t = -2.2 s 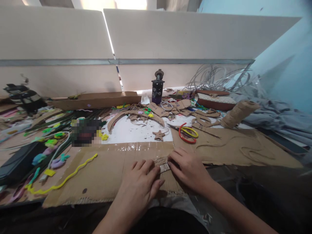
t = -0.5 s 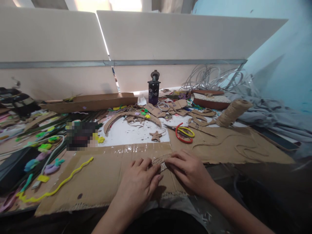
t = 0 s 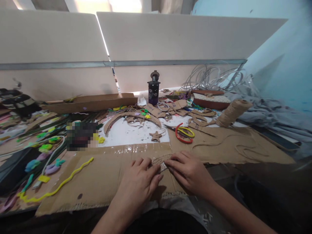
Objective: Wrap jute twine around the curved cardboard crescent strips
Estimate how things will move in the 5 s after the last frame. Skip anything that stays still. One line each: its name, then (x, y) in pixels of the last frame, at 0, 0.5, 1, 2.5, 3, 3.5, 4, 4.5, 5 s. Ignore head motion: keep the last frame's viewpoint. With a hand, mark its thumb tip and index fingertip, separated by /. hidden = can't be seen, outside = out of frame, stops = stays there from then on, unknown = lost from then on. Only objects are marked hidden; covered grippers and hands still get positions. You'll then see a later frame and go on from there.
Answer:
twine-covered cardboard crescent: (161, 164) (161, 167) (162, 168) (166, 170) (164, 170) (164, 174) (165, 176) (167, 176) (168, 175)
left hand: (159, 175)/(161, 170) (154, 161)/(154, 161) (155, 164)/(154, 163) (167, 163)/(165, 163) (165, 161)/(160, 163) (168, 164)/(166, 166) (169, 172)/(166, 170) (171, 172)/(167, 170) (172, 173)/(167, 173)
right hand: (171, 166)/(164, 163) (169, 163)/(165, 163) (170, 163)/(167, 163) (176, 162)/(175, 164) (178, 165)/(178, 166) (177, 165)/(175, 167) (177, 165)/(174, 167) (176, 167)/(176, 170) (178, 166)/(177, 157)

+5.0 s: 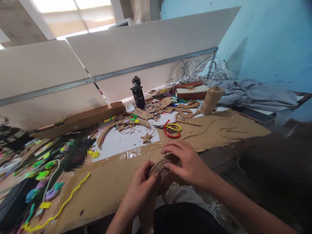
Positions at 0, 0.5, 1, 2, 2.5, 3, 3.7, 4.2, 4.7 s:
right hand: (166, 163)/(162, 155) (166, 166)/(163, 162) (168, 163)/(164, 159) (169, 162)/(168, 164) (169, 163)/(168, 166) (168, 164)/(168, 167) (166, 167)/(161, 157) (169, 163)/(165, 152) (167, 164)/(163, 155)

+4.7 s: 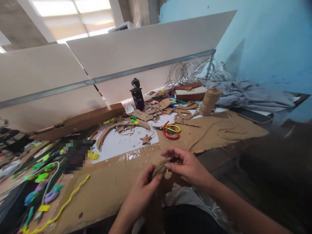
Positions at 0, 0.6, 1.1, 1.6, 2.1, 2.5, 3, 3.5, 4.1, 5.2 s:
twine-covered cardboard crescent: (157, 177) (157, 178) (156, 181) (148, 183) (143, 179) (143, 182) (145, 185) (146, 191) (148, 188) (151, 186)
red and yellow handled scissors: (168, 130) (168, 130) (168, 130) (166, 130) (168, 133) (168, 145) (170, 146) (182, 135) (172, 177) (165, 177)
left hand: (163, 173)/(163, 175) (162, 171)/(161, 173) (162, 168)/(161, 173) (153, 164)/(152, 169) (145, 160)/(146, 164) (145, 161)/(145, 162) (144, 162)/(145, 164) (144, 162)/(144, 164) (143, 161)/(144, 162) (147, 164)/(146, 156)
right hand: (166, 166)/(162, 157) (164, 167)/(164, 167) (162, 167)/(162, 170) (170, 135)/(165, 131) (175, 131)/(170, 128) (167, 141)/(167, 137) (178, 150)/(169, 141) (183, 143)/(178, 128) (178, 193)/(166, 169) (174, 181)/(162, 170)

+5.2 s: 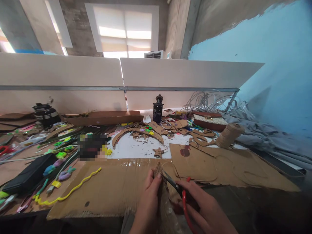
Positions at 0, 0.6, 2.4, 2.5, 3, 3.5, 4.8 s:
twine-covered cardboard crescent: (162, 197) (163, 199) (160, 196) (159, 196) (161, 193) (158, 171) (148, 182)
red and yellow handled scissors: (181, 192) (181, 187) hidden (183, 150) (188, 153) stops
left hand: (164, 173)/(161, 166) (163, 174)/(160, 167) (164, 176)/(165, 171) (165, 176)/(166, 171) (171, 178)/(165, 163) (152, 188)/(152, 186) (145, 193)/(147, 188)
right hand: (185, 202)/(175, 185) (190, 195)/(177, 181) unknown

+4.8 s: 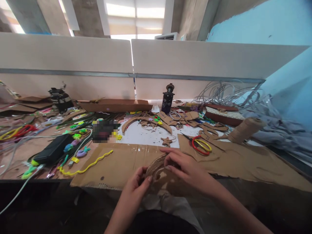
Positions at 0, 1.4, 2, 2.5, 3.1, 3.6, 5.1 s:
twine-covered cardboard crescent: (157, 165) (160, 164) (164, 162) (167, 161) (168, 159) (167, 160) (162, 166)
left hand: (154, 174)/(155, 170) (152, 174)/(152, 176) (153, 175)/(153, 176) (156, 179)/(154, 176) (158, 180)/(154, 177) (157, 179)/(153, 176) (160, 180)/(154, 179)
right hand: (168, 165)/(168, 169) (158, 174)/(157, 177) (158, 173)/(158, 176) (159, 173)/(158, 176) (159, 173)/(158, 178) (161, 170)/(157, 173) (164, 171)/(159, 163)

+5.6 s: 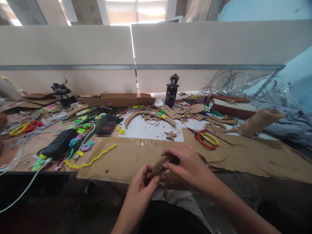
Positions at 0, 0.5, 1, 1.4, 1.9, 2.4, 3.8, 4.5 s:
twine-covered cardboard crescent: (166, 160) (170, 159) (171, 159) (172, 158) (173, 156) (170, 156) (167, 165) (169, 167)
left hand: (164, 174)/(160, 173) (166, 171)/(163, 173) (165, 175)/(163, 171) (164, 176)/(163, 171) (164, 172)/(162, 168) (164, 172)/(162, 170) (165, 176)/(165, 177) (164, 175)/(167, 174)
right hand: (166, 163)/(163, 158) (166, 165)/(163, 158) (167, 163)/(164, 158) (167, 164)/(164, 160) (171, 162)/(166, 162) (170, 162)/(166, 164) (169, 169)/(165, 164) (167, 172)/(164, 167)

